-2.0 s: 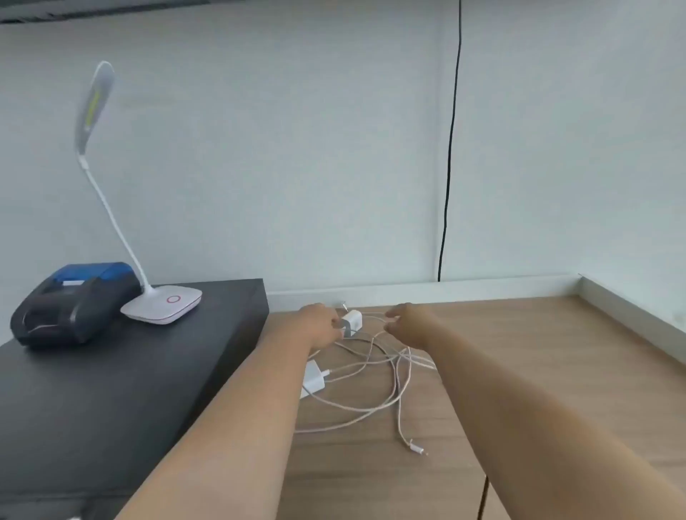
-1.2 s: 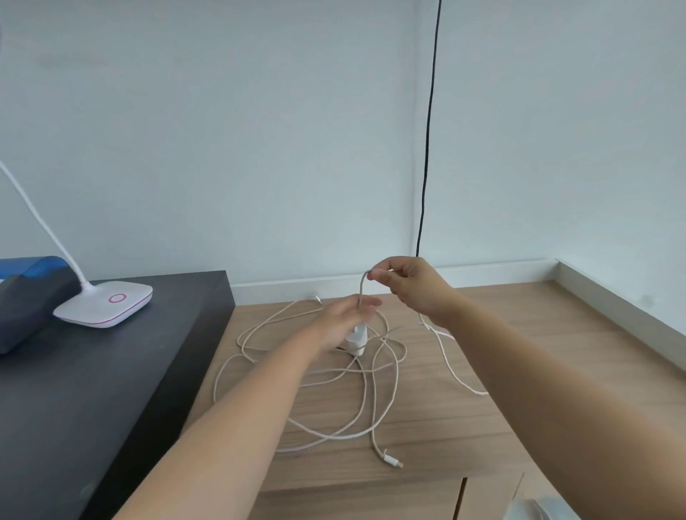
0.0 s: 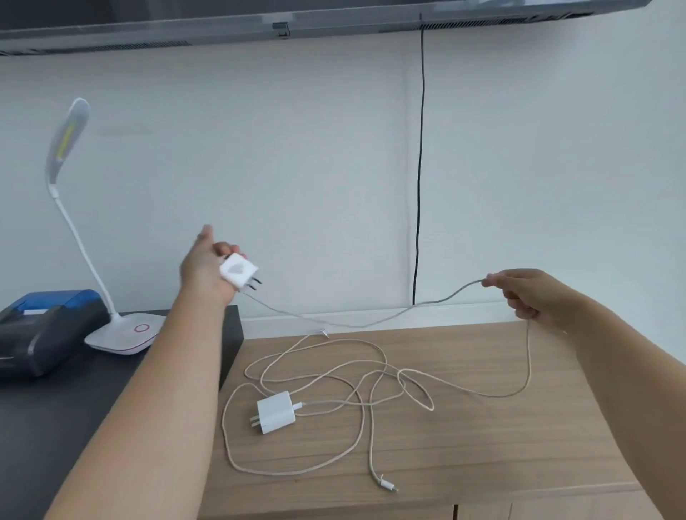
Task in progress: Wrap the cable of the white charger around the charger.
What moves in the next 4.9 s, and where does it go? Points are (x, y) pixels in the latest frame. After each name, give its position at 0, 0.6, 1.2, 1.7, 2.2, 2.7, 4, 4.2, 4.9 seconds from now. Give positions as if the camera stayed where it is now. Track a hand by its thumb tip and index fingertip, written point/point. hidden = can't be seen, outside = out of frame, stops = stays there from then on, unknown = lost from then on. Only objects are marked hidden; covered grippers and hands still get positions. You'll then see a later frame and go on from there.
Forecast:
white charger with cable: (238, 270) (352, 314) (216, 261) (331, 297) (310, 307) (239, 263) (354, 353) (355, 348) (314, 337)
left hand: (216, 232)/(216, 228) (361, 259)/(382, 265) (186, 253)/(182, 246) (324, 233)/(331, 226) (319, 251)/(323, 262) (203, 244)/(203, 242) (338, 292)/(350, 295) (340, 284)/(348, 301) (316, 329)/(321, 316)
right hand: (486, 281)/(483, 290) (389, 242)/(401, 254) (498, 276)/(499, 283) (359, 309)/(359, 309) (425, 259)/(445, 269) (481, 292)/(486, 300) (353, 360)/(361, 343) (359, 351)/(366, 353) (411, 307)/(402, 306)

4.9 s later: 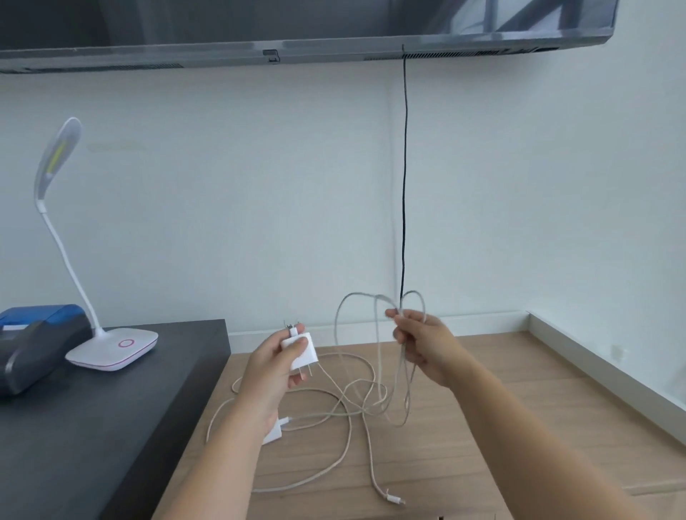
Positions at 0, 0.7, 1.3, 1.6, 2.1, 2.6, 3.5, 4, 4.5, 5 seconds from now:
white charger with cable: (300, 351) (295, 468) (255, 469) (249, 428) (266, 444) (285, 468) (260, 424) (284, 452) (269, 444) (259, 447)
left hand: (303, 342)/(307, 329) (301, 463)/(301, 444) (244, 477)/(263, 442) (239, 435)/(242, 409) (270, 446)/(253, 423) (284, 471)/(280, 426) (254, 428)/(253, 412) (283, 453)/(281, 414) (262, 443)/(262, 434) (251, 449)/(251, 438)
right hand: (396, 319)/(387, 319) (467, 373)/(517, 355) (290, 414)/(286, 421) (293, 443)/(274, 431) (286, 476)/(287, 483) (291, 420)/(302, 420) (283, 479)/(292, 484) (295, 428)/(319, 450) (280, 482)/(309, 498) (308, 502)/(336, 515)

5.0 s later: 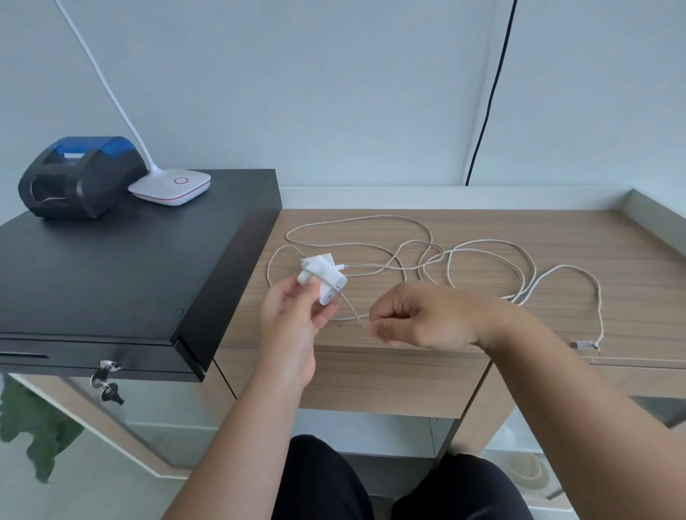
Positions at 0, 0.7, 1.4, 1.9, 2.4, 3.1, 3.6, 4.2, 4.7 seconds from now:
white charger with cable: (324, 279) (358, 316) (368, 310) (343, 269) (344, 271) (352, 286) (354, 278) (357, 294) (352, 304)
left hand: (314, 281)/(313, 273) (352, 312)/(357, 282) (359, 313)/(356, 279) (332, 275)/(322, 259) (339, 272)/(325, 259) (347, 279)/(341, 261) (349, 277)/(355, 259) (354, 297)/(360, 276) (354, 311)/(356, 286)
right hand: (373, 327)/(400, 340) (348, 267)/(370, 277) (352, 270)/(371, 291) (356, 288)/(363, 315) (360, 307)/(355, 312) (357, 261)/(362, 261) (374, 254)/(381, 260) (382, 267)/(391, 266) (366, 267)/(367, 269)

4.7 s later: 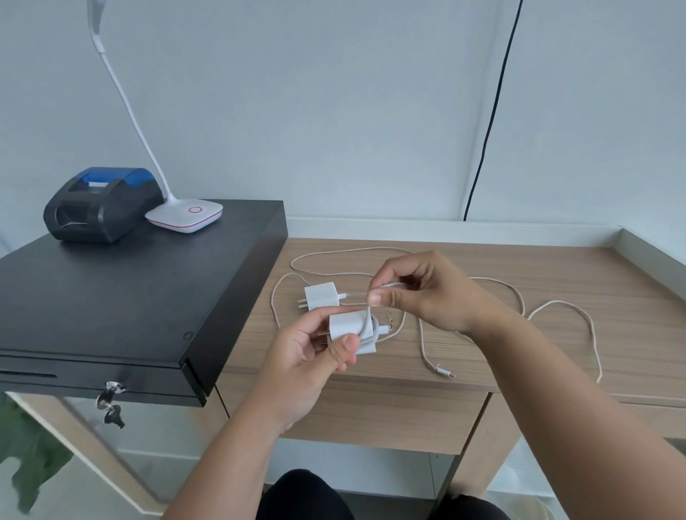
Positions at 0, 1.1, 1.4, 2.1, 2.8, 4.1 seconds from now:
white charger with cable: (354, 332) (374, 310) (386, 304) (369, 292) (381, 271) (407, 235)
left hand: (356, 339)/(358, 315) (380, 321)/(386, 295) (396, 318)/(397, 286) (376, 300)/(372, 277) (387, 272)/(372, 260) (399, 241)/(399, 223)
right hand: (368, 297)/(369, 299) (385, 292)/(394, 296) (398, 275)/(409, 297) (398, 296)/(398, 302) (394, 286)/(393, 315) (425, 258)/(421, 290)

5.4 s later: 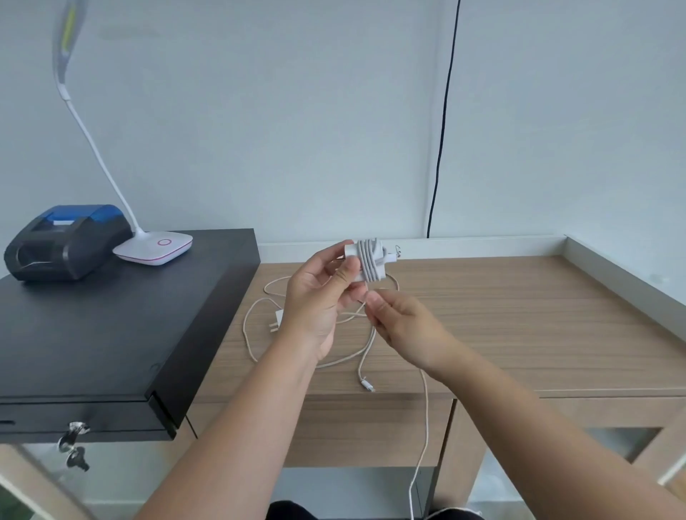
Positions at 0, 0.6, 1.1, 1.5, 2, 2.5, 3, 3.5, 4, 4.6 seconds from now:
white charger with cable: (366, 261) (373, 299) (399, 320) (378, 284) (378, 297) (353, 319) (380, 299) (359, 292) (369, 306) (366, 297)
left hand: (358, 260)/(356, 244) (379, 300)/(375, 279) (390, 325)/(394, 296) (369, 286)/(365, 273) (380, 305)/(372, 281) (357, 330)/(357, 303) (373, 317)/(368, 285) (353, 293)/(342, 279) (363, 315)/(360, 287) (368, 299)/(372, 287)
right hand: (368, 291)/(378, 321) (386, 283)/(396, 294) (401, 289)/(409, 312) (377, 305)/(377, 328) (378, 324)/(377, 343) (382, 300)/(383, 314) (385, 296)/(394, 298) (365, 323)/(365, 327) (378, 316)/(384, 314) (386, 297)/(386, 298)

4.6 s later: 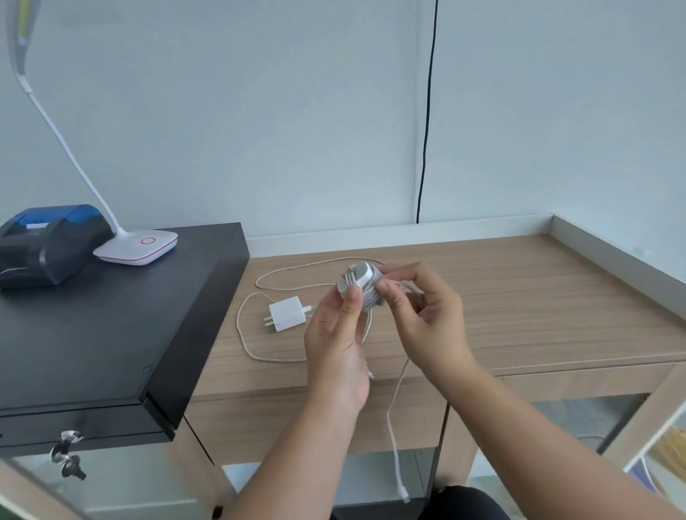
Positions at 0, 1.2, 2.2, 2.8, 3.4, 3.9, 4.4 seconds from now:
white charger with cable: (361, 284) (366, 294) (364, 316) (384, 340) (356, 310) (353, 303) (366, 321)
left hand: (364, 285)/(367, 274) (353, 294)/(364, 284) (360, 315)/(364, 301) (386, 343)/(391, 315) (351, 308)/(358, 293) (351, 303)/(346, 286) (374, 332)/(374, 298)
right hand: (382, 282)/(382, 283) (394, 285)/(397, 292) (412, 275)/(417, 283) (373, 280)/(379, 284) (377, 310)/(372, 320) (368, 336)/(369, 342) (383, 312)/(382, 314)

